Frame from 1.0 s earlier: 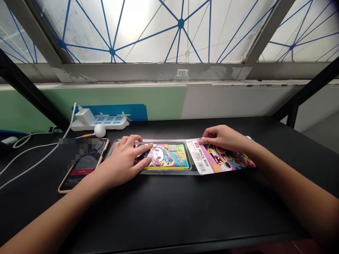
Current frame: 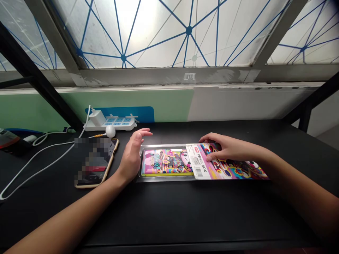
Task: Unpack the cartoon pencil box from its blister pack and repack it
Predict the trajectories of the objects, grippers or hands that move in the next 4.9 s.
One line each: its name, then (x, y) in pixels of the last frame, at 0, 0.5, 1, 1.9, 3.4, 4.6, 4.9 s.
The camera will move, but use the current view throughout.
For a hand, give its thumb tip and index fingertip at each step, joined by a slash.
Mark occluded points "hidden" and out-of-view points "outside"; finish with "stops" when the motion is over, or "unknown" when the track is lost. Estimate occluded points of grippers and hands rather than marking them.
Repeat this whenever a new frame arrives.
green cartoon pencil box: (175, 162) hidden hidden (169, 154) (177, 152) hidden hidden
colorful cartoon backing card: (228, 163) (179, 164) (184, 162) (171, 161) (178, 136) (175, 153) (180, 153)
clear plastic blister tray: (176, 163) hidden hidden (171, 154) (178, 153) hidden hidden
left hand: (138, 133)/(151, 136) (125, 130)/(145, 131) (145, 147)/(143, 134) (121, 126)/(142, 134) (159, 160)/(158, 132) (168, 171)/(160, 142) (167, 171)/(159, 143)
right hand: (206, 158)/(201, 144) (149, 161)/(154, 147) (192, 151)/(194, 148) (199, 160)/(202, 165) (194, 163)/(194, 136) (183, 179)/(172, 156) (203, 175)/(188, 159)

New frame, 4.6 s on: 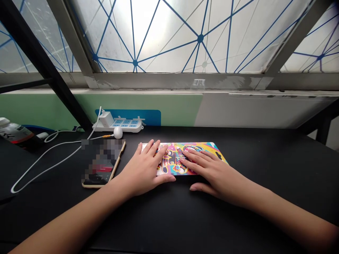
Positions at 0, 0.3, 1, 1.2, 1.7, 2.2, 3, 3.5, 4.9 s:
green cartoon pencil box: hidden hidden (174, 161) (174, 161) (174, 161) (174, 161) (174, 161) (174, 161) (177, 150)
colorful cartoon backing card: (183, 159) (187, 159) (224, 163) (230, 163) (235, 156) (233, 141) (190, 184) (188, 187) (139, 194)
clear plastic blister tray: hidden hidden (173, 163) (176, 163) (172, 156) (170, 154) (182, 154) (184, 157) (180, 166)
left hand: (175, 177)/(167, 146) (175, 176)/(166, 147) (176, 179)/(169, 149) (175, 178)/(168, 149) (159, 157)/(157, 145) (156, 153)/(155, 141) (164, 155)/(162, 143) (165, 155)/(163, 143) (156, 156)/(156, 142)
right hand: (191, 186)/(180, 161) (212, 184)/(196, 165) (218, 185)/(201, 168) (203, 184)/(192, 156) (218, 162)/(196, 151) (246, 150)/(216, 136) (152, 207)/(151, 185) (165, 186)/(166, 187) (201, 157)/(195, 145)

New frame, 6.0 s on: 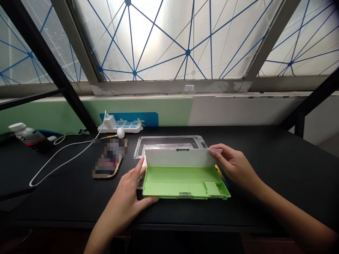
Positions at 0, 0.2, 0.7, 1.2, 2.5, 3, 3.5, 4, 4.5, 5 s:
green cartoon pencil box: (184, 179) (185, 179) (184, 174) (179, 175) (176, 179) (178, 173) (174, 143) (169, 142) (168, 135) (168, 135)
colorful cartoon backing card: (141, 179) (141, 179) (141, 179) (141, 179) (141, 179) (141, 179) (141, 179) (141, 179) (180, 174) (181, 184)
left hand: (153, 193)/(142, 158) (153, 194)/(140, 158) (149, 183)/(147, 167) (147, 179)/(147, 164) (150, 185)/(146, 163) (139, 183)/(142, 159) (147, 155)/(139, 134) (156, 159)/(148, 144) (176, 153)/(170, 139) (173, 154)/(168, 140)
right hand: (211, 152)/(209, 155) (214, 158)/(211, 151) (214, 181)/(209, 163) (202, 165)/(202, 160) (216, 211)/(206, 159) (209, 179)/(207, 157) (203, 152)/(202, 135) (191, 147)/(188, 139) (180, 179)/(174, 162) (183, 168)/(189, 166)

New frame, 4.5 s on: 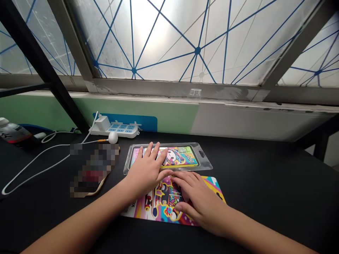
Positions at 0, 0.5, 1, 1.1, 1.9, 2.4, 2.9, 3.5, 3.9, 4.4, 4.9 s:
colorful cartoon backing card: (175, 199) (173, 214) (192, 224) (209, 213) (228, 180) (241, 178) (222, 182) (232, 184) (190, 178) (183, 177) (185, 178)
clear plastic blister tray: (169, 158) (167, 158) (161, 159) (162, 161) (163, 170) (165, 171) (166, 172) (179, 178) (140, 175) (156, 165) (171, 157)
left hand: (172, 170)/(167, 150) (168, 173)/(165, 152) (161, 161)/(161, 155) (161, 161)/(161, 158) (163, 171)/(165, 163) (164, 171)/(166, 163) (167, 172)/(168, 164) (141, 142)/(151, 138) (132, 141)/(148, 138) (148, 158)/(144, 137) (147, 153)/(145, 143)
right hand: (173, 208)/(169, 182) (178, 191)/(187, 188) (195, 198)/(199, 196) (205, 180)/(215, 186) (210, 162)/(215, 165) (220, 160)/(224, 161) (204, 161)/(210, 166) (216, 173)/(213, 165) (175, 171)/(178, 155) (194, 164)/(196, 155) (194, 167)/(197, 163)

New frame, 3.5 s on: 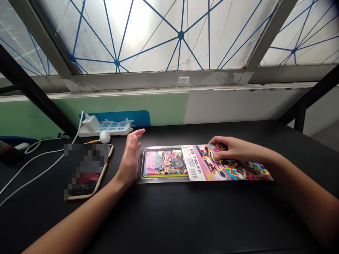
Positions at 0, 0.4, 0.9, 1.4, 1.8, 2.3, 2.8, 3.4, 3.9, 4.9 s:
green cartoon pencil box: (175, 162) hidden hidden hidden (177, 139) (168, 160) (172, 162) (174, 151) (168, 154) (158, 159)
colorful cartoon backing card: (227, 164) (188, 164) (180, 164) (182, 164) (177, 153) (166, 177) (172, 180) (172, 144) (172, 158) (205, 159)
clear plastic blister tray: (176, 164) (137, 167) (152, 156) (166, 145) (176, 137) (168, 162) (172, 164) (174, 154) (167, 157) (155, 162)
left hand: (133, 135)/(144, 131) (124, 135)/(140, 131) (144, 151)/(138, 131) (142, 146)/(139, 137) (134, 134)/(146, 137) (148, 139)/(156, 154) (169, 180)/(170, 150) (162, 158)/(160, 138) (167, 174)/(164, 163) (169, 173)/(160, 145)
right hand: (211, 157)/(208, 150) (172, 160)/(173, 145) (190, 150)/(191, 142) (190, 153)/(192, 150) (198, 147)/(205, 143) (198, 171)/(195, 172) (189, 169)/(186, 149) (193, 161)/(190, 143) (184, 175)/(176, 161) (183, 180)/(175, 154)

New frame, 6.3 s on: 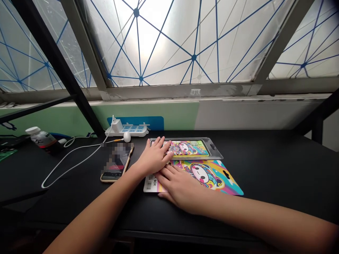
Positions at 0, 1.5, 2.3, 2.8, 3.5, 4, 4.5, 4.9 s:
green cartoon pencil box: (183, 149) (178, 143) (191, 179) (196, 182) (191, 178) (185, 177) (188, 176) (192, 184)
colorful cartoon backing card: (193, 177) (188, 161) stops
left hand: (174, 153)/(171, 141) (164, 146)/(163, 136) (161, 191)/(157, 164) (164, 196)/(153, 159) (160, 181)/(156, 165) (159, 187)/(156, 161) (145, 173)/(154, 165) (159, 186)/(155, 163)
right hand: (158, 196)/(154, 176) (192, 145)/(193, 140) (218, 197)/(213, 174) (229, 162)/(220, 165) (217, 169)/(219, 165) (186, 166)/(186, 166) (198, 178)/(198, 179) (231, 215)/(226, 176)

